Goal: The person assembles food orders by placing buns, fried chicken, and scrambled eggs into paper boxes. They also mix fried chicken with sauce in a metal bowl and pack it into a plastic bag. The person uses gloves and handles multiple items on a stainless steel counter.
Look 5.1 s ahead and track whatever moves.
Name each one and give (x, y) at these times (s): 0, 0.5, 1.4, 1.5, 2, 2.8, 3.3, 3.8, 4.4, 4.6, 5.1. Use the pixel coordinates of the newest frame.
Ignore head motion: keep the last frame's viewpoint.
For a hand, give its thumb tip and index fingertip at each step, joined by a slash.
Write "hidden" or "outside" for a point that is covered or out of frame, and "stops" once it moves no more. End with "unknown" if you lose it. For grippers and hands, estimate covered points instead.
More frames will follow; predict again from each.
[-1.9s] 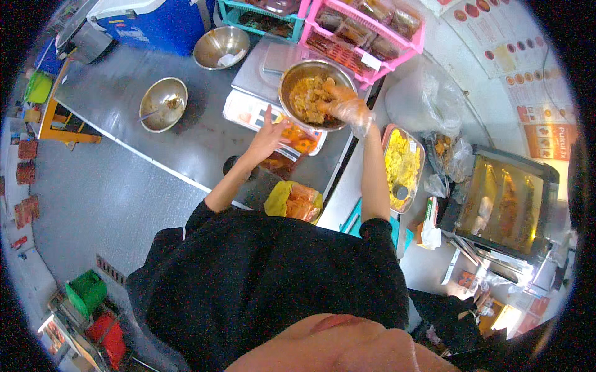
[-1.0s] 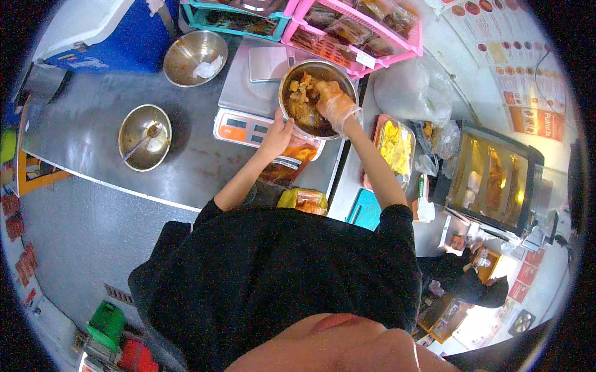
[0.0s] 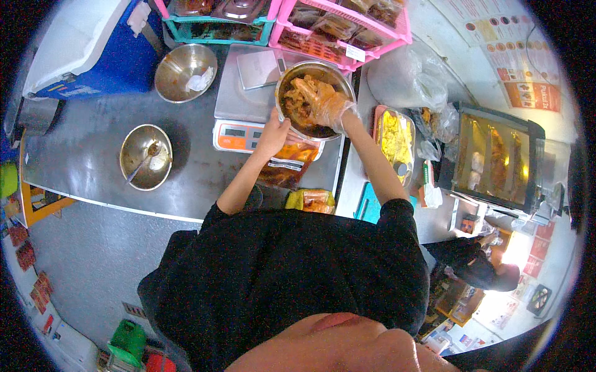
sauced fried chicken pieces: (304, 102) (308, 103) (313, 102) (313, 101) (309, 106) (307, 103) (315, 105) (309, 108) (311, 105) (311, 106) (319, 101)
right hand: (305, 106)/(306, 84) (319, 100)/(321, 75) (327, 99)/(326, 88) (331, 96)/(331, 86) (324, 118)/(330, 114) (304, 112)/(303, 95) (331, 101)/(334, 74) (324, 119)/(321, 89) (324, 100)/(325, 83) (314, 104)/(311, 88) (327, 102)/(326, 89)

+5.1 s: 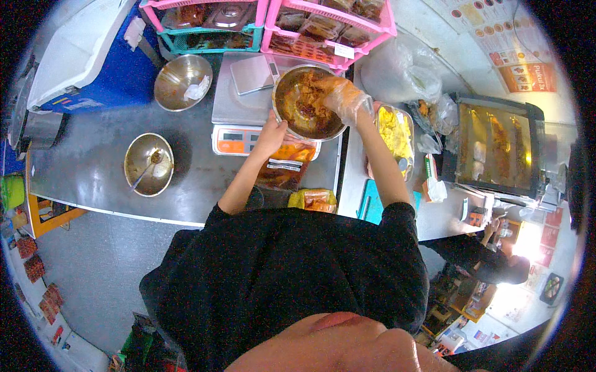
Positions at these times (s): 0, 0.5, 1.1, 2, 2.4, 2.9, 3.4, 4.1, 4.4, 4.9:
right hand: (319, 99)/(318, 87) (303, 107)/(305, 85) (318, 101)/(320, 86) (322, 102)/(322, 92) (311, 112)/(312, 102) (300, 102)/(296, 90) (312, 101)/(309, 89) (311, 105)/(312, 102) (302, 107)/(301, 93) (314, 106)/(309, 91)

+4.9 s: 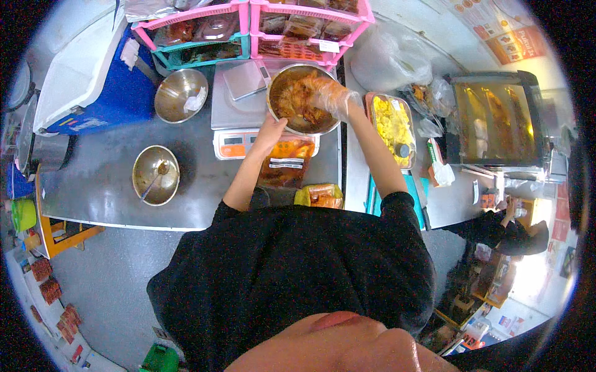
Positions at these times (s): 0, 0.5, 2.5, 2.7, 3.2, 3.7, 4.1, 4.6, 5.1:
steel mixing bowl with sauce: (304, 100) (342, 134) (414, 197) stops
sauced fried chicken pieces: (298, 100) (333, 134) (460, 171) (450, 161) (439, 174) (439, 181) stops
small fried chicken piece: hidden hidden (462, 196) (462, 196) (462, 196) (462, 196) (460, 197) (451, 202) hidden
left hand: (285, 119)/(278, 105) (316, 145)/(315, 130) (423, 148)/(415, 145) (420, 147)/(411, 148) (429, 160)/(426, 157) (426, 161)/(423, 158) (425, 157)/(420, 150) (404, 182)/(401, 175) (399, 205)/(393, 200)
right hand: (306, 102)/(300, 89) (334, 151)/(327, 128) (463, 170)/(461, 166) (449, 160)/(449, 156) (437, 176)/(435, 172) (444, 178)/(441, 175) (441, 198)/(440, 193) (430, 199)/(430, 198) (443, 195)/(443, 188)

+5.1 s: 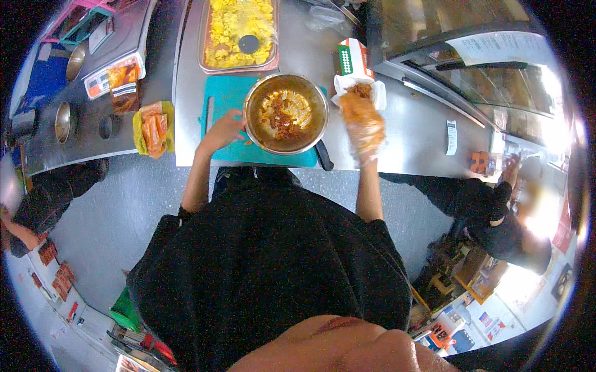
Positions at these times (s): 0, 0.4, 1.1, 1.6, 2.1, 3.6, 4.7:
steel mixing bowl with sauce: (285, 113) (288, 112) (293, 110) (284, 112) (282, 112) (289, 110) (63, 67)
left hand: (246, 121)/(244, 116) (253, 123)/(248, 117) (258, 118)/(253, 112) (251, 120)/(247, 113) (245, 120)/(241, 113) (266, 113)/(255, 99) (65, 76)/(61, 81)
right hand: (338, 110)/(341, 99) (271, 123)/(278, 116) (284, 119)/(278, 120) (355, 105)/(358, 87) (355, 102)/(353, 89) (321, 150)/(322, 141) (135, 110)/(148, 102)

